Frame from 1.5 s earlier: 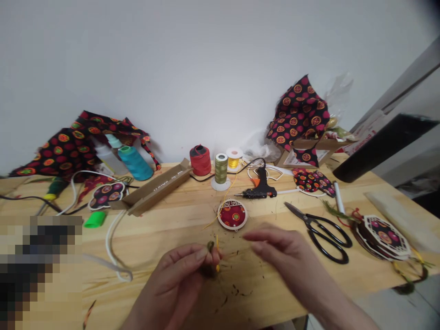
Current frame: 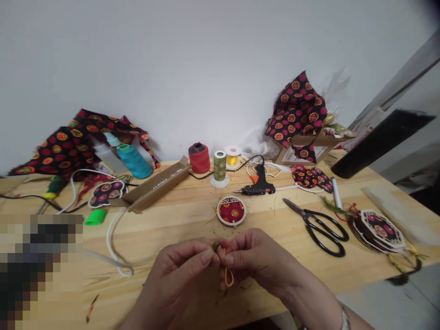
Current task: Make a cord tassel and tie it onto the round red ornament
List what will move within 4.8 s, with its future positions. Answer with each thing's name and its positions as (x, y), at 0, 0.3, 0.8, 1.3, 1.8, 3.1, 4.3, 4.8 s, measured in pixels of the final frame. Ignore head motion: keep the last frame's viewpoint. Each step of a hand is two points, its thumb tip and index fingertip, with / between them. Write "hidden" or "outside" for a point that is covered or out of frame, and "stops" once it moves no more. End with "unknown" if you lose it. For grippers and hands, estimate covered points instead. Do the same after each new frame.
olive green tassel: (215, 247) (214, 246) (211, 242) (209, 239) (212, 241) (216, 247) hidden hidden
yellow cord piece: (228, 273) (233, 275) (230, 268) (220, 247) (219, 245) (219, 248) (215, 251) (225, 259)
left hand: (214, 253)/(220, 264) (215, 253)/(218, 261) (215, 250)/(218, 250) (211, 246)/(214, 246) (213, 245)/(218, 244) (211, 254)/(224, 255) (214, 261)/(232, 265) (210, 261)/(228, 268)
right hand: (220, 262)/(221, 268) (221, 263)/(218, 268) (220, 255)/(220, 264) (223, 249)/(220, 257) (229, 242)/(224, 256) (223, 252)/(216, 242) (219, 259)/(216, 260) (219, 254)/(218, 258)

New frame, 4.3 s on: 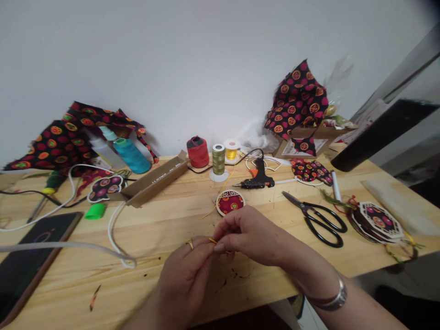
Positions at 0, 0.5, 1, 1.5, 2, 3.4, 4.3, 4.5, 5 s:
yellow cord piece: (214, 242) (224, 250) (225, 253) (223, 246) (221, 246) (221, 236) (213, 231) stops
left hand: (213, 252)/(231, 255) (209, 252)/(227, 259) (206, 255)/(227, 256) (213, 249)/(224, 258) (213, 249)/(221, 261) (213, 237)/(214, 243) (213, 242)/(215, 247) (208, 236)/(211, 241) (207, 238)/(211, 247)
right hand: (218, 250)/(215, 250) (218, 245)/(216, 249) (220, 242)/(217, 250) (219, 233)/(218, 236) (218, 233)/(217, 236) (231, 220)/(226, 216) (217, 236)/(219, 219) (218, 232)/(224, 217) (213, 243)/(218, 228)

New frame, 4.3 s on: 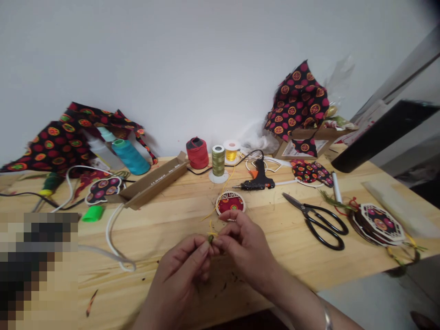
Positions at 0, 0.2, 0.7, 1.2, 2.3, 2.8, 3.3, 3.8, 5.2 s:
yellow cord piece: (213, 235) (214, 236) (212, 237) (213, 240) (215, 243) (210, 236) (208, 239) (217, 244) (217, 245)
left hand: (213, 245)/(214, 251) (208, 240)/(211, 244) (207, 241)/(210, 250) (208, 244)/(213, 246) (212, 241)/(212, 248) (213, 239)/(211, 250) (211, 237)/(208, 240) (213, 239)/(214, 246) (217, 248)/(219, 258)
right hand: (217, 239)/(219, 222) (218, 235)/(224, 220) (213, 247)/(217, 231) (209, 246)/(211, 238) (214, 240)/(219, 241) (210, 243)/(217, 246) (221, 260)/(209, 263) (219, 252)/(219, 253) (214, 248)/(215, 246)

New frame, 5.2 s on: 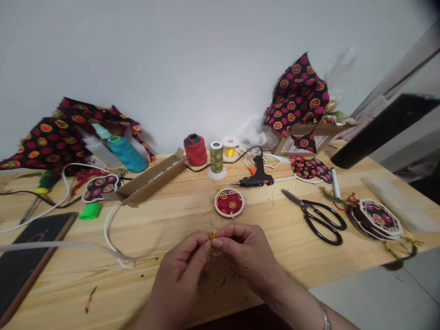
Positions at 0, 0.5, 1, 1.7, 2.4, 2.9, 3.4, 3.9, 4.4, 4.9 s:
olive green tassel: (211, 238) (212, 238) (208, 233) (215, 246) (217, 252) (217, 252) (216, 252) (213, 246) (212, 242) (212, 240)
yellow cord piece: (214, 241) (215, 244) (230, 229) (227, 260) (224, 257) (226, 258) (223, 258) (222, 254) (221, 246) (216, 245)
left hand: (214, 244)/(217, 254) (213, 242)/(213, 260) (212, 236)/(213, 244) (217, 244)/(214, 259) (215, 252)/(215, 268) (216, 253)/(217, 270) (218, 253)/(219, 271) (216, 251)/(221, 267) (214, 246)/(217, 261) (213, 245)/(217, 257)
right hand: (211, 244)/(213, 243) (212, 241)/(215, 244) (228, 228)/(231, 234) (222, 263)/(232, 265) (222, 260)/(230, 264) (220, 255)/(227, 264) (216, 256)/(223, 252) (217, 239)/(219, 254) (222, 259)/(212, 250) (224, 250)/(216, 258)

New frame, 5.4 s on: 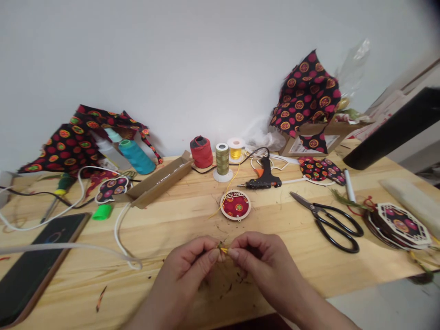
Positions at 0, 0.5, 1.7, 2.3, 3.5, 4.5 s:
olive green tassel: (220, 247) (223, 250) (224, 253) (225, 261) (229, 264) (219, 255)
yellow cord piece: (224, 250) (221, 250) (224, 256) (225, 258) (229, 263) (216, 246)
left hand: (219, 250)/(222, 267) (222, 251)/(225, 268) (222, 257)/(227, 274) (224, 266)/(230, 287) (226, 271)/(226, 290) (218, 253)/(217, 275)
right hand: (230, 251)/(229, 263) (228, 256)/(225, 258) (227, 262)/(225, 268) (220, 268)/(224, 253) (225, 249)/(230, 254) (230, 257)/(227, 260)

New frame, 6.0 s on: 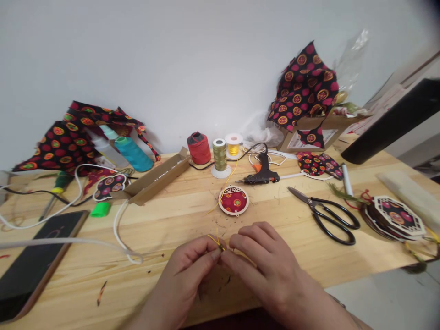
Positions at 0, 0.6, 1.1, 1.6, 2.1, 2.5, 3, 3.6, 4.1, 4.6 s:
olive green tassel: (221, 247) (224, 257) (226, 263) hidden hidden hidden hidden hidden hidden hidden
yellow cord piece: (219, 244) (220, 246) (222, 250) (226, 255) (228, 258) (226, 261) (229, 258) (227, 246) (229, 246) (227, 243)
left hand: (221, 250)/(222, 266) (223, 256)/(223, 274) (225, 261)/(216, 287) (229, 272)/(227, 291) (227, 273)/(229, 290) (225, 272)/(228, 288) (228, 268)/(228, 285) (224, 246)/(225, 265) (228, 248)/(234, 269) (224, 248)/(230, 266)
right hand: (233, 264)/(223, 261) (238, 262)/(230, 269) (235, 258)/(233, 267) (231, 256)/(234, 269) (230, 253)/(236, 262) (234, 257)/(234, 271) (236, 252)/(236, 262) (237, 247)/(236, 254) (238, 245)/(238, 253) (242, 234)/(234, 235)

